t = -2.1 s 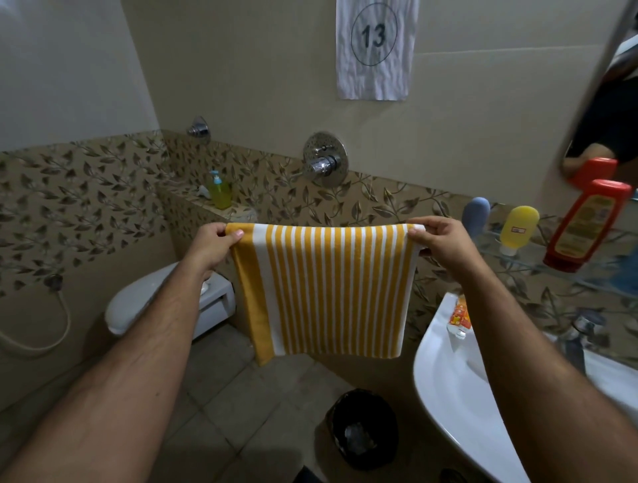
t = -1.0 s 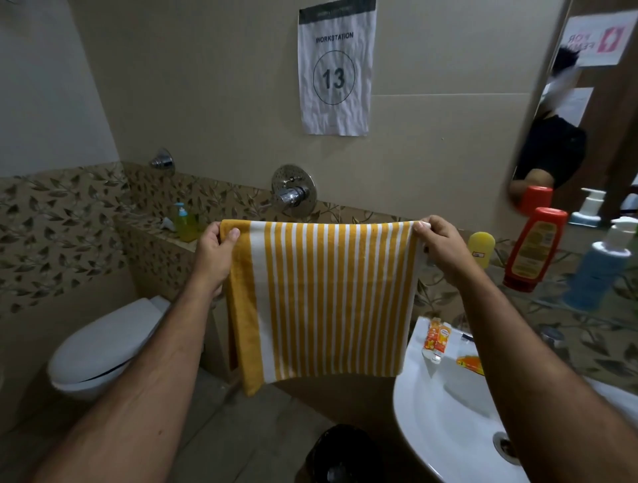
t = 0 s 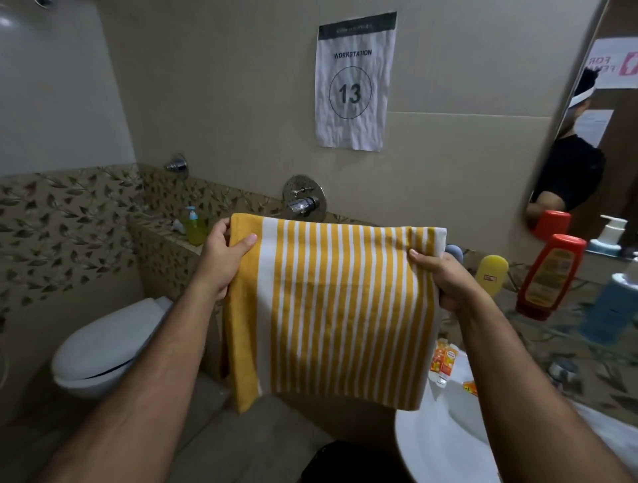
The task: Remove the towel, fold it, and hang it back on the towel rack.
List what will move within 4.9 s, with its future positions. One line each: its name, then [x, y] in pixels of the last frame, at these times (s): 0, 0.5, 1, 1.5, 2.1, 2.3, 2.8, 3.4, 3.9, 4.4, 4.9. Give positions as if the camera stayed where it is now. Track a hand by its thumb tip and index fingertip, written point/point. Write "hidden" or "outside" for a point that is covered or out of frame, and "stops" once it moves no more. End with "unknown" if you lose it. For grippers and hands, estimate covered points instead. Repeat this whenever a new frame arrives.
yellow and white striped towel: [336, 312] [324, 342] [318, 329] [317, 350] [326, 335] [316, 337] [315, 296] [313, 279] [328, 265] [354, 322] [359, 310]
left hand: [255, 234]/[242, 218] [243, 305]/[254, 305] [255, 271]/[257, 278] [255, 288]/[257, 297] [243, 297]/[249, 302] [245, 290]/[242, 290] [231, 253]/[208, 248] [228, 239]/[216, 226] [234, 246]/[226, 242] [333, 269]/[333, 273] [397, 334]/[358, 283]
right hand: [408, 249]/[404, 252] [372, 255]/[371, 262] [387, 292]/[385, 302] [385, 311]/[386, 312] [391, 275]/[385, 281] [389, 302]/[389, 302] [392, 245]/[410, 236] [400, 234]/[398, 223] [413, 208]/[417, 205] [348, 237]/[350, 238] [372, 241]/[376, 244]

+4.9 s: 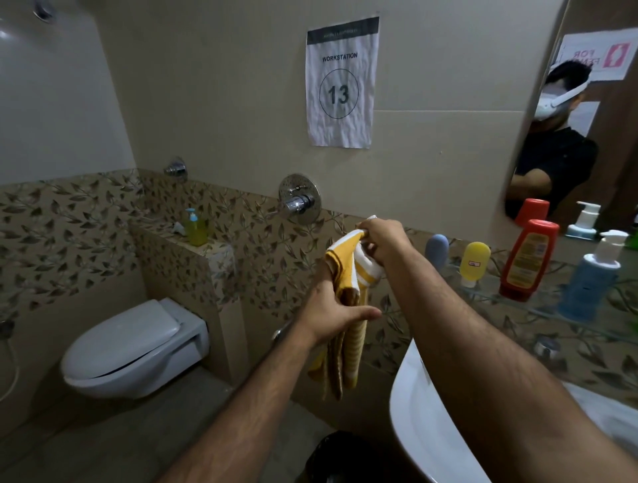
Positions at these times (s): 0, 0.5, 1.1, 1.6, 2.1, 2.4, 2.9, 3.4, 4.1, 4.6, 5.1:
yellow and white striped towel: [349, 294] [336, 332] [321, 356] [317, 341] [324, 329] [340, 318] [433, 301] [513, 292] [525, 289] outside outside
left hand: [381, 311]/[347, 269] [314, 263]/[313, 254] [304, 282]/[315, 285] [292, 274]/[296, 273] [318, 257]/[323, 261] [324, 249]/[337, 264] [400, 212]/[413, 223] [484, 223]/[488, 235] [514, 223]/[518, 223] outside outside
right hand: [360, 231]/[363, 233] [327, 231]/[335, 241] [327, 278]/[327, 292] [324, 272]/[318, 277] [324, 250]/[312, 267] [367, 243]/[358, 244] [461, 242]/[452, 234] [558, 202]/[552, 203] [574, 257]/[575, 248] outside unknown

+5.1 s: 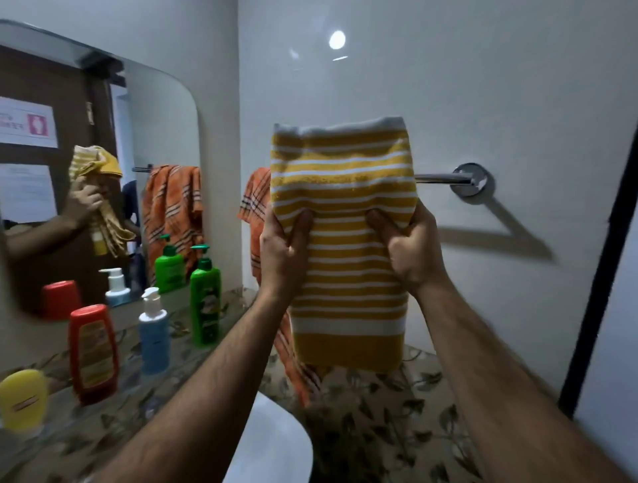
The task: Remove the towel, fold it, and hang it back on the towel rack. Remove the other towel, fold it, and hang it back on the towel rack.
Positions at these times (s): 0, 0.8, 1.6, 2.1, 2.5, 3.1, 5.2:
yellow and white striped towel: [346, 246] [397, 183] [389, 217] [387, 216] [387, 215] [402, 220] [396, 235]
orange plaid towel: [259, 214] [259, 214] [259, 214] [259, 214] [259, 214] [259, 214] [288, 294]
left hand: [310, 209]/[293, 195] [386, 149]/[361, 132] [390, 156]/[389, 170] [389, 173]/[381, 180] [375, 192]/[358, 193] [388, 191]/[360, 190] [288, 257]/[299, 250]
right hand: [369, 211]/[378, 193] [436, 148]/[452, 101] [377, 192]/[400, 184] [387, 197]/[405, 187] [411, 196]/[451, 195] [419, 208]/[430, 204] [311, 269]/[312, 259]

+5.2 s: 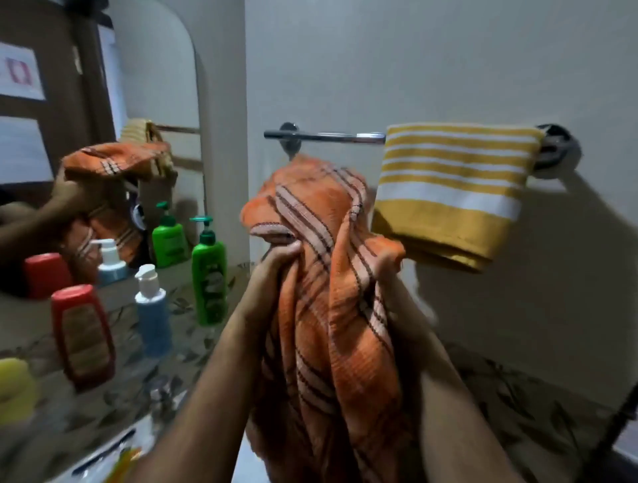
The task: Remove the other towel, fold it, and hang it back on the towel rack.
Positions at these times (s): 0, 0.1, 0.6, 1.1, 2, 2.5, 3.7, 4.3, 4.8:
orange plaid towel: [324, 314] [329, 373] outside outside outside outside outside outside outside
left hand: [309, 244]/[322, 233] [317, 281]/[322, 273] [266, 425]/[273, 430] outside outside outside outside outside outside
right hand: [338, 259]/[336, 243] [334, 281]/[321, 265] [346, 391]/[360, 420] outside outside [270, 441]/[295, 461] [245, 451]/[255, 462] outside outside

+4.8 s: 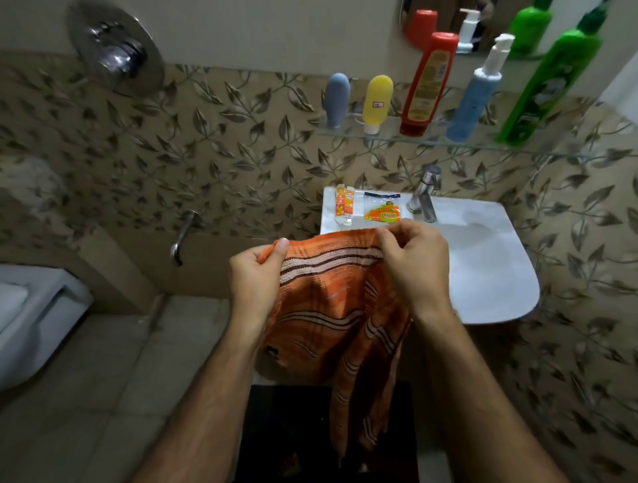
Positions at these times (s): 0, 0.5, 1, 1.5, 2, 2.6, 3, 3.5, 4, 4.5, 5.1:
orange plaid towel: [339, 319] [334, 339] [385, 315] [407, 332] [408, 310] [401, 309] [418, 331] [425, 357] [398, 335] [410, 340] [426, 356]
left hand: [284, 237]/[284, 263] [342, 255]/[351, 228] [324, 216]/[322, 219] [408, 260]/[414, 238] [412, 223]/[410, 223] [359, 216]/[357, 220] [349, 259]/[347, 265] [413, 289]/[417, 269] [392, 256]/[393, 259] [356, 264]/[339, 241] [403, 278]/[400, 282]
right hand: [380, 226]/[375, 237] [348, 247]/[344, 252] [424, 257]/[438, 268] [406, 254]/[407, 265] [432, 256]/[440, 261] [449, 271]/[440, 284] [467, 295]/[485, 309] [415, 281]/[414, 292] [428, 314]/[421, 317] [435, 262]/[436, 277] [421, 288]/[434, 299]

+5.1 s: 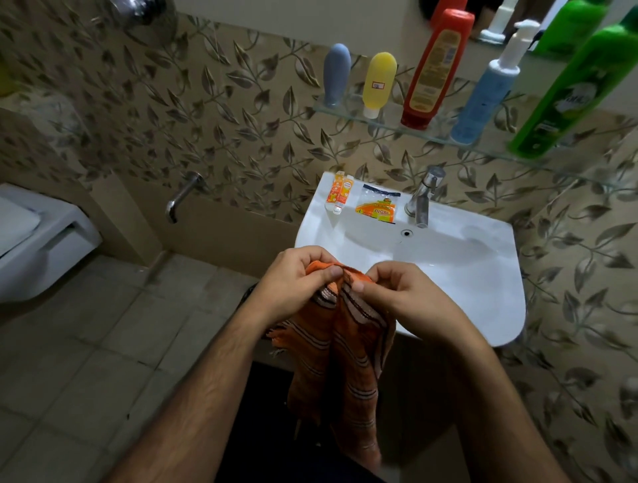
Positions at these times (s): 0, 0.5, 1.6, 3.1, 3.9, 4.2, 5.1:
orange plaid towel: [339, 354] [330, 335] [335, 349] [333, 350] [298, 350] [285, 346] [234, 365]
left hand: [342, 268]/[339, 272] [325, 256]/[323, 235] [336, 276]/[342, 245] [313, 270]/[309, 252] [297, 254]/[296, 257] [285, 262]/[287, 225] [232, 270]/[240, 254]
right hand: [352, 282]/[362, 296] [378, 268]/[376, 277] [367, 277]/[362, 286] [364, 279]/[370, 292] [326, 287]/[328, 299] [333, 272]/[333, 286] [273, 278]/[273, 291]

